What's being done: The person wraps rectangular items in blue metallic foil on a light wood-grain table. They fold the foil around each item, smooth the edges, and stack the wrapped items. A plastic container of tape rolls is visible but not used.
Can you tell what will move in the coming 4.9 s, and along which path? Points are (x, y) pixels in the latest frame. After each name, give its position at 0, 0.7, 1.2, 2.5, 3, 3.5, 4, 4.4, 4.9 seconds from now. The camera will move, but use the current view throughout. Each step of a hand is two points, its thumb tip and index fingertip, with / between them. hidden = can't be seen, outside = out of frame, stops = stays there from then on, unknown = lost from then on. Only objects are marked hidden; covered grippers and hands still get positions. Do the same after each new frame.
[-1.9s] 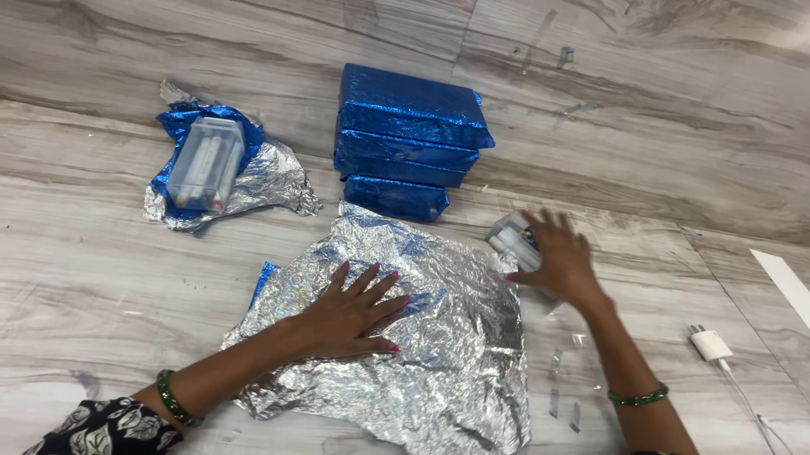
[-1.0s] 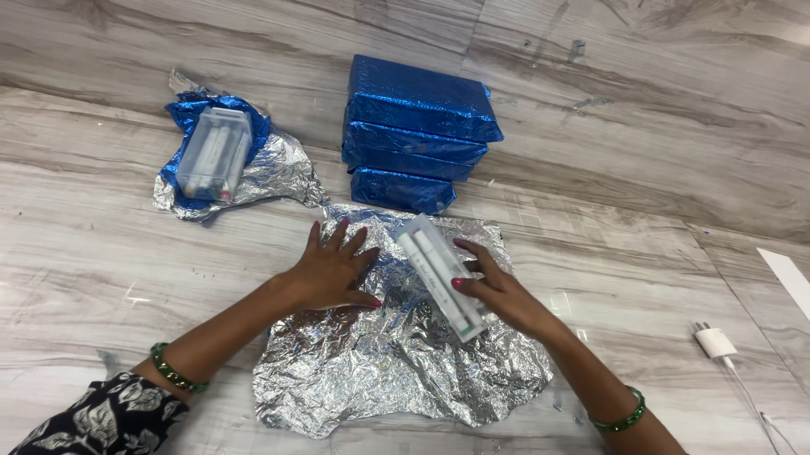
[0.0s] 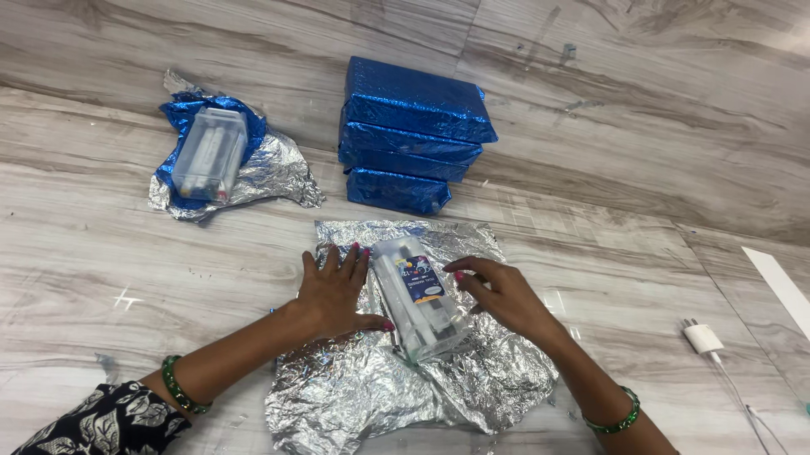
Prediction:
blue and silver foil sheet: (408, 335) (406, 331) (408, 330) (423, 328) (453, 308) (452, 291) (452, 279) (459, 297) (470, 339)
clear marker box with purple label: (419, 298) (415, 297) (405, 293) (420, 290) (420, 290) (421, 280) (422, 272) (423, 265) (458, 328)
left hand: (389, 328)/(362, 253) (419, 373)/(456, 321) (399, 370)/(444, 317) (312, 247)/(346, 236) (339, 232)/(340, 229) (364, 208)/(364, 218) (367, 211)/(358, 213) (395, 257)/(401, 214) (396, 257)/(411, 249)
right hand: (460, 279)/(447, 273) (454, 298)/(455, 259) (448, 297)/(453, 255) outside/(353, 391) (463, 376)/(451, 339) (517, 334)/(512, 304) (534, 313)/(519, 290) (484, 387)/(495, 295) (508, 333)/(502, 304)

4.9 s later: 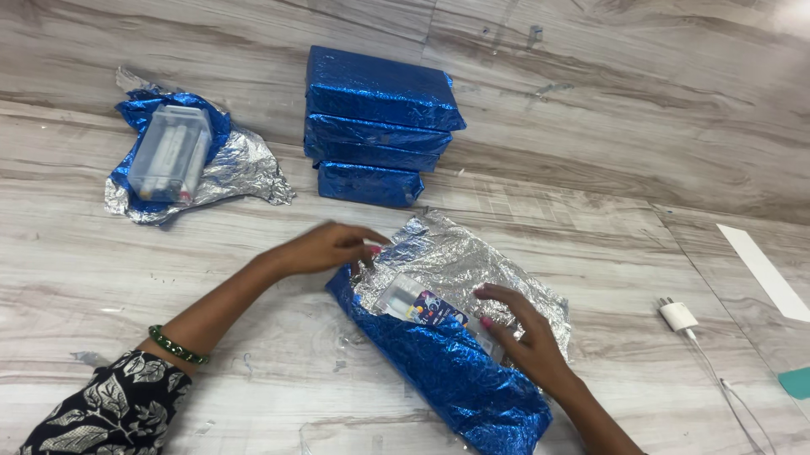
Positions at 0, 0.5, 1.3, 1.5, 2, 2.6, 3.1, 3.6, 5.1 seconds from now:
blue and silver foil sheet: (449, 331) (449, 334) (425, 324) (418, 320) (423, 318) (412, 315) (406, 318) (396, 307) (395, 254)
clear marker box with purple label: (437, 321) (423, 338) (428, 295) (423, 292) (427, 294) (437, 264) (429, 301) (413, 285) hidden
left hand: (372, 253)/(387, 244) (374, 286)/(391, 269) (347, 280)/(326, 270) (316, 291)/(320, 280) (379, 342)/(389, 286) (432, 304)/(430, 227) (424, 341)/(435, 264) (419, 326)/(423, 252) (361, 255)/(357, 252)
right hand: (485, 324)/(480, 294) (448, 408)/(432, 344) (474, 336)/(470, 297) (514, 325)/(492, 310) (490, 371)/(472, 334) (475, 364)/(460, 338) (489, 380)/(468, 351) (490, 436)/(479, 418) (454, 243)/(454, 228)

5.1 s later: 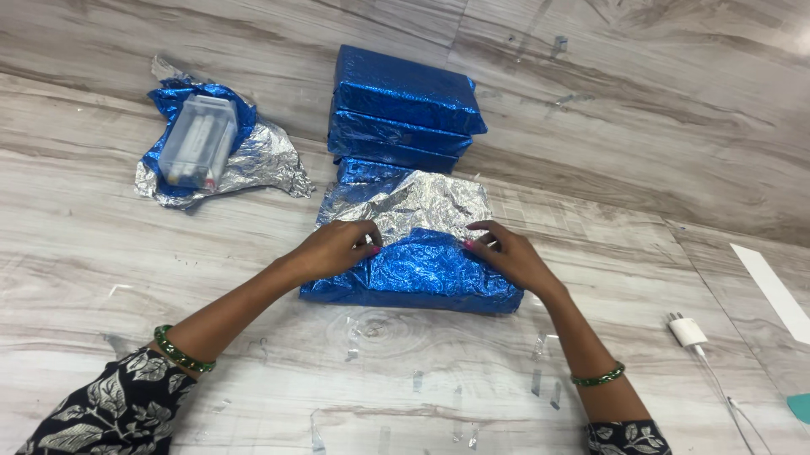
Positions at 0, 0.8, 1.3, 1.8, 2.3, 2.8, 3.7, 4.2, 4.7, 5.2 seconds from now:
blue and silver foil sheet: (411, 253) (409, 252) (414, 251) (403, 255) (405, 268) (410, 271) (406, 266) (410, 262) (403, 256) (402, 253)
left hand: (378, 251)/(374, 248) (444, 305)/(442, 254) (439, 295)/(442, 256) (423, 272)/(441, 256) (411, 263)/(416, 245) (354, 274)/(354, 276) (361, 292)/(375, 287) (318, 262)/(335, 254) (427, 262)/(431, 225) (466, 277)/(451, 229)
right hand: (471, 246)/(471, 230) (468, 257)/(465, 249) (482, 231)/(488, 227) (493, 286)/(470, 253) (464, 308)/(461, 276) (474, 300)/(483, 283) (458, 303)/(443, 270) (467, 297)/(450, 276) (461, 297)/(449, 273) (490, 299)/(483, 282)

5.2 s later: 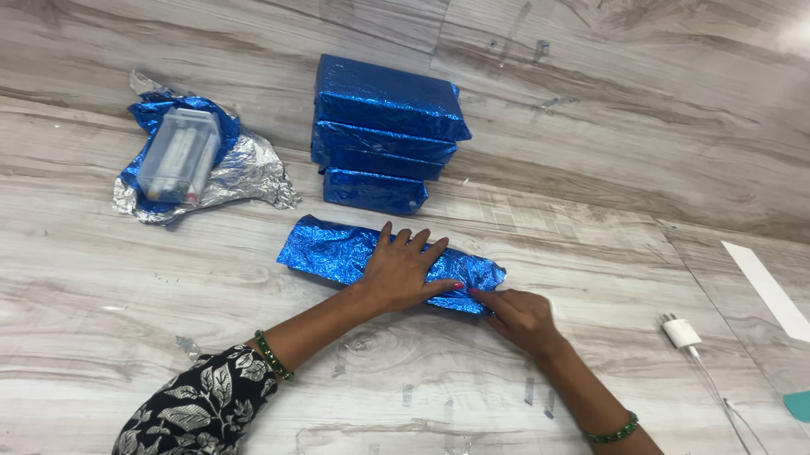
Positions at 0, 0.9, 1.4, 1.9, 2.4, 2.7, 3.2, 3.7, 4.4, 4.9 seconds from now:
blue and silver foil sheet: (392, 264) (397, 269) (395, 268) (393, 269) (396, 266) (401, 267) (407, 272) stops
left hand: (459, 288)/(442, 238) (463, 302)/(443, 240) (461, 302)/(442, 240) (460, 304)/(444, 237) (446, 320)/(449, 231) (395, 287)/(386, 229) stops
right hand: (484, 308)/(477, 292) (544, 254)/(543, 248) (500, 270)/(508, 246) (464, 308)/(464, 266) (457, 300)/(454, 274) (457, 299)/(454, 274) (518, 291)/(516, 287) (541, 350)/(544, 346) (538, 352)/(541, 352) (539, 349)/(546, 344)

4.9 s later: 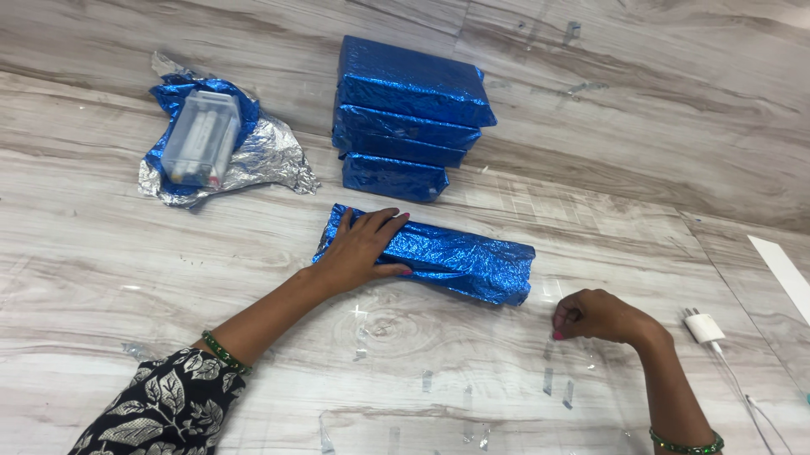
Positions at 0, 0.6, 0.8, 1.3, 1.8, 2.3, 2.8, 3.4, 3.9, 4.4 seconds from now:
strip of clear tape: (552, 349) (549, 337) (548, 323) (501, 274) (437, 267) (424, 274) hidden hidden hidden hidden
left hand: (410, 276)/(405, 214) (411, 275)/(406, 213) (411, 276)/(406, 213) (412, 274)/(405, 212) (409, 273)/(405, 213) (407, 278)/(406, 213) (411, 288)/(403, 212) (411, 282)/(404, 213) (405, 295)/(404, 215) (409, 278)/(403, 214)
right hand: (555, 338)/(562, 333) (562, 327)/(550, 324) (559, 319)/(548, 310) (511, 263)/(502, 239) (437, 267)/(422, 225) (426, 278)/(421, 236) (421, 271)/(418, 241) (422, 271)/(418, 238) (437, 308)/(417, 277) (430, 295)/(417, 259)

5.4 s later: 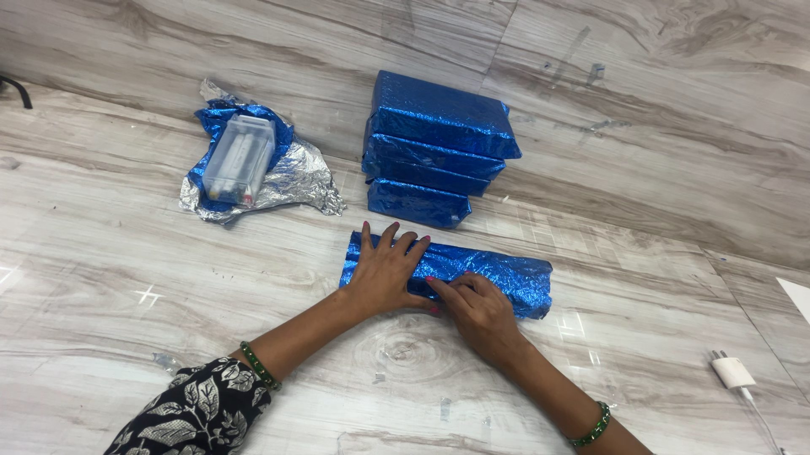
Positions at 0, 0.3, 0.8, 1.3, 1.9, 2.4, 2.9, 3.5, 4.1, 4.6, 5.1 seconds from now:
blue and silver foil sheet: (447, 274) (446, 271) (446, 271) (447, 270) (442, 266) (445, 256) (433, 250) (460, 257) (459, 255) (453, 251) (448, 262)
strip of clear tape: hidden hidden hidden hidden (438, 279) (430, 264) (431, 267) (457, 275) (460, 272) (457, 271) (432, 274)
left hand: (433, 312)/(424, 240) (437, 301)/(425, 235) (434, 302)/(425, 235) (437, 305)/(425, 236) (422, 289)/(424, 227) (403, 272)/(399, 202) (413, 263)/(419, 213) (408, 280)/(426, 234) (336, 222)/(347, 208) (368, 236)/(372, 210) (386, 222)/(407, 194)
right hand: (441, 302)/(431, 277) (441, 297)/(431, 271) (445, 291)/(448, 255) (449, 283)/(465, 236) (515, 262)/(515, 238) (529, 264)/(532, 236) (479, 289)/(492, 245) (508, 287)/(509, 250) (513, 287)/(514, 250) (508, 284)/(514, 248) (505, 288)/(499, 269)

